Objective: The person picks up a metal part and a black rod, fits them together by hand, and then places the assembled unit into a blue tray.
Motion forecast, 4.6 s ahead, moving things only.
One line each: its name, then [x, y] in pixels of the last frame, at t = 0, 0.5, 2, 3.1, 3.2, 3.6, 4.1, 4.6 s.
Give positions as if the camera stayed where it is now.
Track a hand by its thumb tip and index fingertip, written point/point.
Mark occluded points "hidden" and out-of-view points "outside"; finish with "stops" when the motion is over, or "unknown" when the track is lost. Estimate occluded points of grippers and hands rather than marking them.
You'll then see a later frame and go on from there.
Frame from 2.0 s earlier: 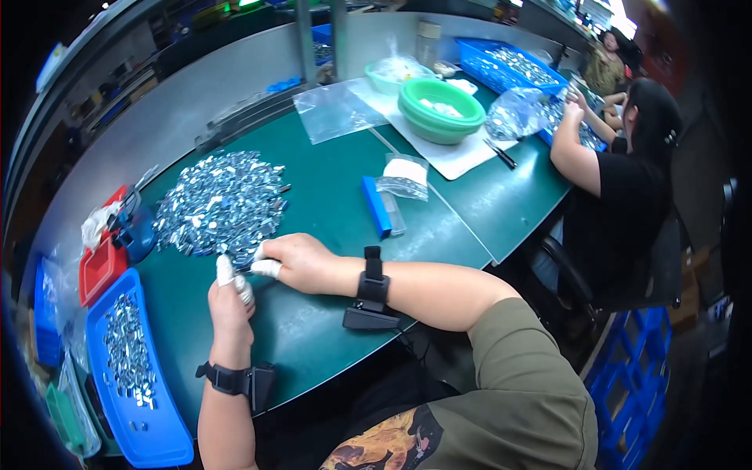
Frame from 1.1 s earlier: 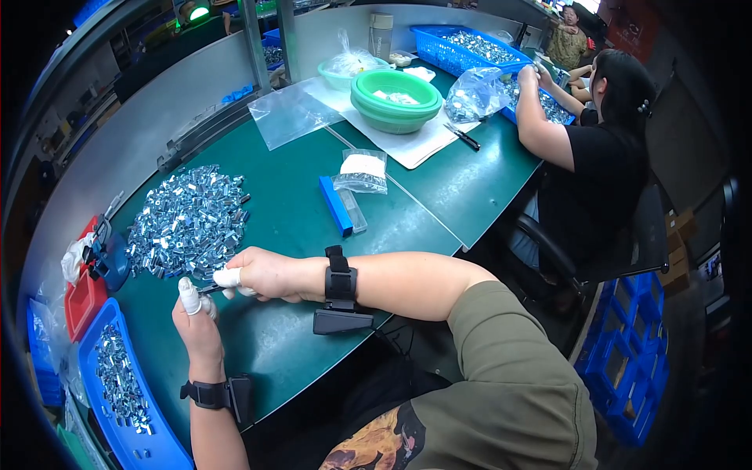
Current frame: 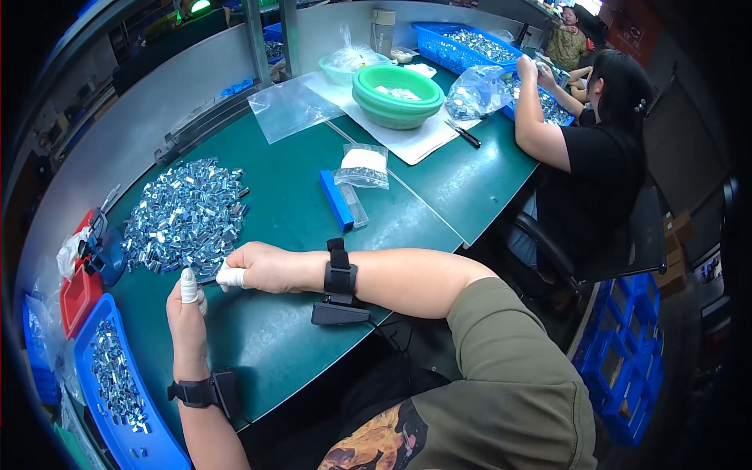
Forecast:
left hand: [183, 272]/[196, 294] [183, 270]/[198, 296] [185, 271]/[201, 297] [186, 271]/[205, 300] [189, 270]/[208, 297] [191, 272]/[212, 297] [197, 274]/[214, 295] [228, 279]/[226, 262]
right hand: [217, 275]/[230, 289] [222, 281]/[235, 295] [217, 274]/[224, 289] [222, 283]/[231, 277] [224, 283]/[234, 279] [224, 280]/[238, 287] [226, 275]/[239, 293] [232, 276]/[220, 274]

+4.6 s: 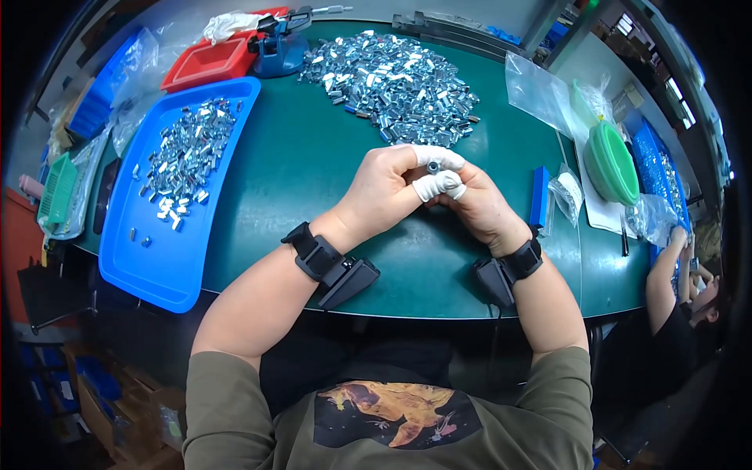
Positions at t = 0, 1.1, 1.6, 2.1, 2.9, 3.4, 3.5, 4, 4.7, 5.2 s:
left hand: [450, 178]/[454, 162] [448, 171]/[452, 158] [423, 147]/[411, 161] [413, 135]/[408, 172] [416, 138]/[407, 175] [417, 142]/[402, 173] [419, 142]/[403, 172] [415, 132]/[402, 163] [412, 135]/[399, 165] [408, 141]/[391, 170]
right hand: [438, 175]/[421, 163] [441, 177]/[426, 174] [434, 178]/[425, 181] [423, 182]/[424, 169] [430, 177]/[434, 178] [434, 170]/[428, 197] [434, 168]/[427, 194] [436, 164]/[418, 192] [430, 168]/[423, 173] [432, 167]/[430, 197]

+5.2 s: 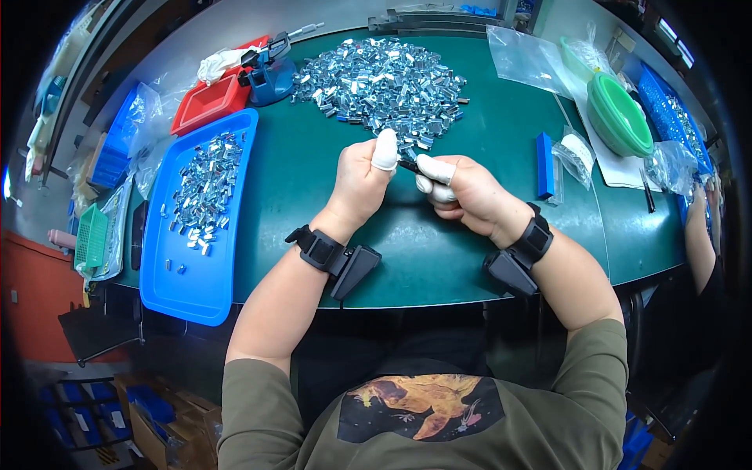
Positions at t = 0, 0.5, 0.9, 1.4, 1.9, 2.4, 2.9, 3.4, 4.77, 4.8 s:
black rod: [410, 166] [417, 160] [410, 153] [414, 142] [410, 143] [417, 141] [419, 137] [415, 143] stops
small silver metal part: hidden [400, 146] [397, 143] [398, 131] [396, 134] [397, 129] [397, 126] [398, 137] hidden hidden
left hand: [393, 138]/[386, 168] [391, 133]/[410, 136] [391, 135]/[406, 138] [381, 125]/[393, 119] [362, 126]/[378, 112] [356, 119]/[377, 110] [356, 117]/[376, 106] [391, 130]/[392, 130] [372, 129]/[371, 121] [373, 129]/[374, 121]
right hand: [422, 158]/[426, 187] [430, 150]/[420, 172] [419, 161]/[414, 178] [422, 151]/[417, 154] [423, 147]/[418, 143] [430, 151]/[428, 147] [429, 150]/[429, 145] [425, 156]/[423, 154] stops

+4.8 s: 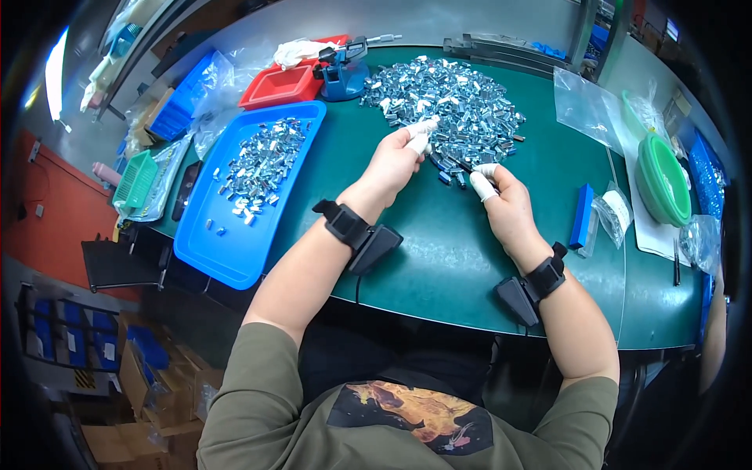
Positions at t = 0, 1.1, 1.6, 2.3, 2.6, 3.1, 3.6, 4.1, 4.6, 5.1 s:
black rod: [463, 166] [480, 168] [481, 171] [483, 177] [477, 174] [476, 172] [482, 174] [476, 172] [476, 168] [480, 167]
left hand: [431, 145]/[433, 139] [457, 153]/[463, 147] [457, 156]/[463, 137] [460, 163]/[465, 149] [457, 158]/[462, 144] [457, 160]/[460, 152] [455, 160]/[461, 136] [452, 159]/[456, 137] [454, 155]/[457, 135] [461, 153]/[461, 140]
right hand: [473, 180]/[473, 178] [489, 172]/[483, 178] [487, 172]/[480, 184] [493, 172]/[483, 184] [488, 173]/[481, 187] [488, 169]/[482, 181] [489, 168]/[482, 185] [488, 172]/[482, 189] [493, 166]/[483, 179] [497, 162]/[489, 177]

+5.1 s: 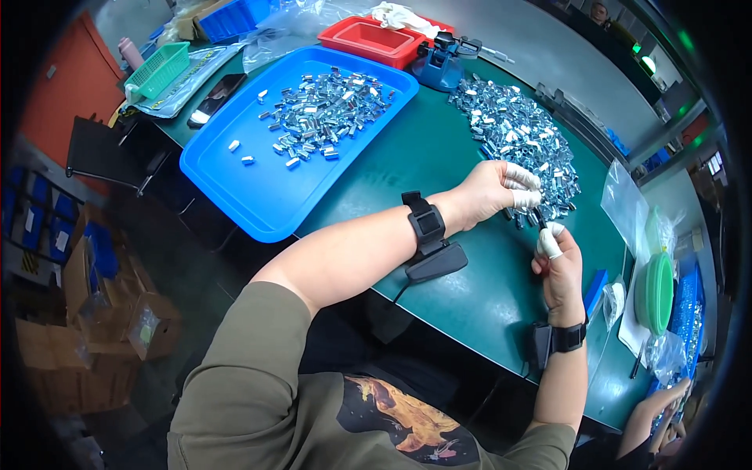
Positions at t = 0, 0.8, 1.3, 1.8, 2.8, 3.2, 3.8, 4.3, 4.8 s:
black rod: [541, 219] [543, 225] [543, 227] [537, 219] [526, 208] [536, 208] [530, 218] [534, 220] hidden
small silver metal part: [535, 207] [536, 208] [536, 209] [531, 205] [522, 197] [528, 192] [522, 204] [529, 209] [539, 207]
left hand: [539, 201]/[539, 189] [539, 200]/[540, 189] [537, 203]/[539, 191] [528, 200]/[535, 184] [519, 194]/[524, 176] [524, 183]/[525, 176] [525, 187]/[511, 212] [532, 196]/[520, 215] [547, 216]/[541, 213]
right hand: [558, 222]/[543, 230] [548, 228]/[537, 235] [548, 231]/[539, 239] [543, 230]/[535, 234] [532, 224]/[524, 232] [541, 221]/[533, 225] [533, 230]/[534, 224] [546, 226]/[532, 236] [549, 227]/[532, 229]

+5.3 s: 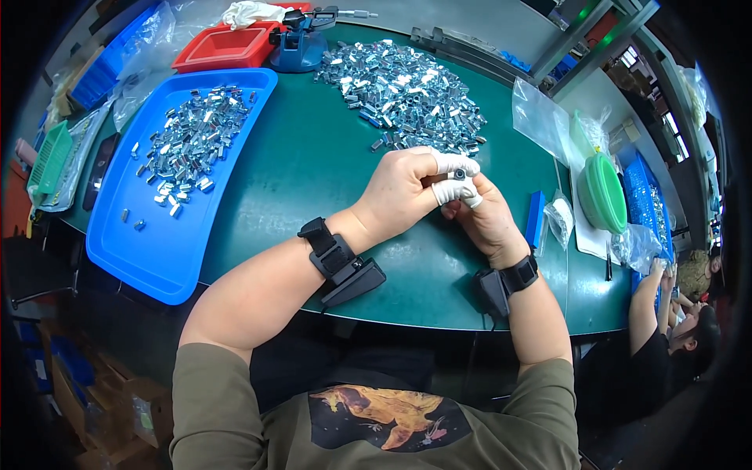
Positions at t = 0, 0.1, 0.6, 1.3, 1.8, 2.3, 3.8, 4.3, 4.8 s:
black rod: hidden hidden hidden [445, 182] [449, 180] [447, 171] [448, 156] [436, 162] [432, 166]
small silver metal part: [459, 174] [460, 173] [452, 162] [440, 170] [442, 168] [444, 160] [435, 138] [427, 152] [419, 152]
left hand: [463, 188]/[468, 168] [463, 188]/[467, 169] [458, 175]/[459, 163] [448, 157]/[425, 179] [444, 153]/[452, 161] [449, 150]/[457, 154] [402, 116]/[416, 122] [424, 140]/[422, 138] [415, 132]/[411, 140]
right hand: [458, 180]/[447, 170] [459, 181]/[447, 170] [458, 178]/[444, 176] [460, 182]/[444, 203] [465, 173]/[447, 196] [456, 181]/[440, 193] [453, 172]/[446, 166] [444, 176]/[440, 168] [436, 184]/[430, 176]

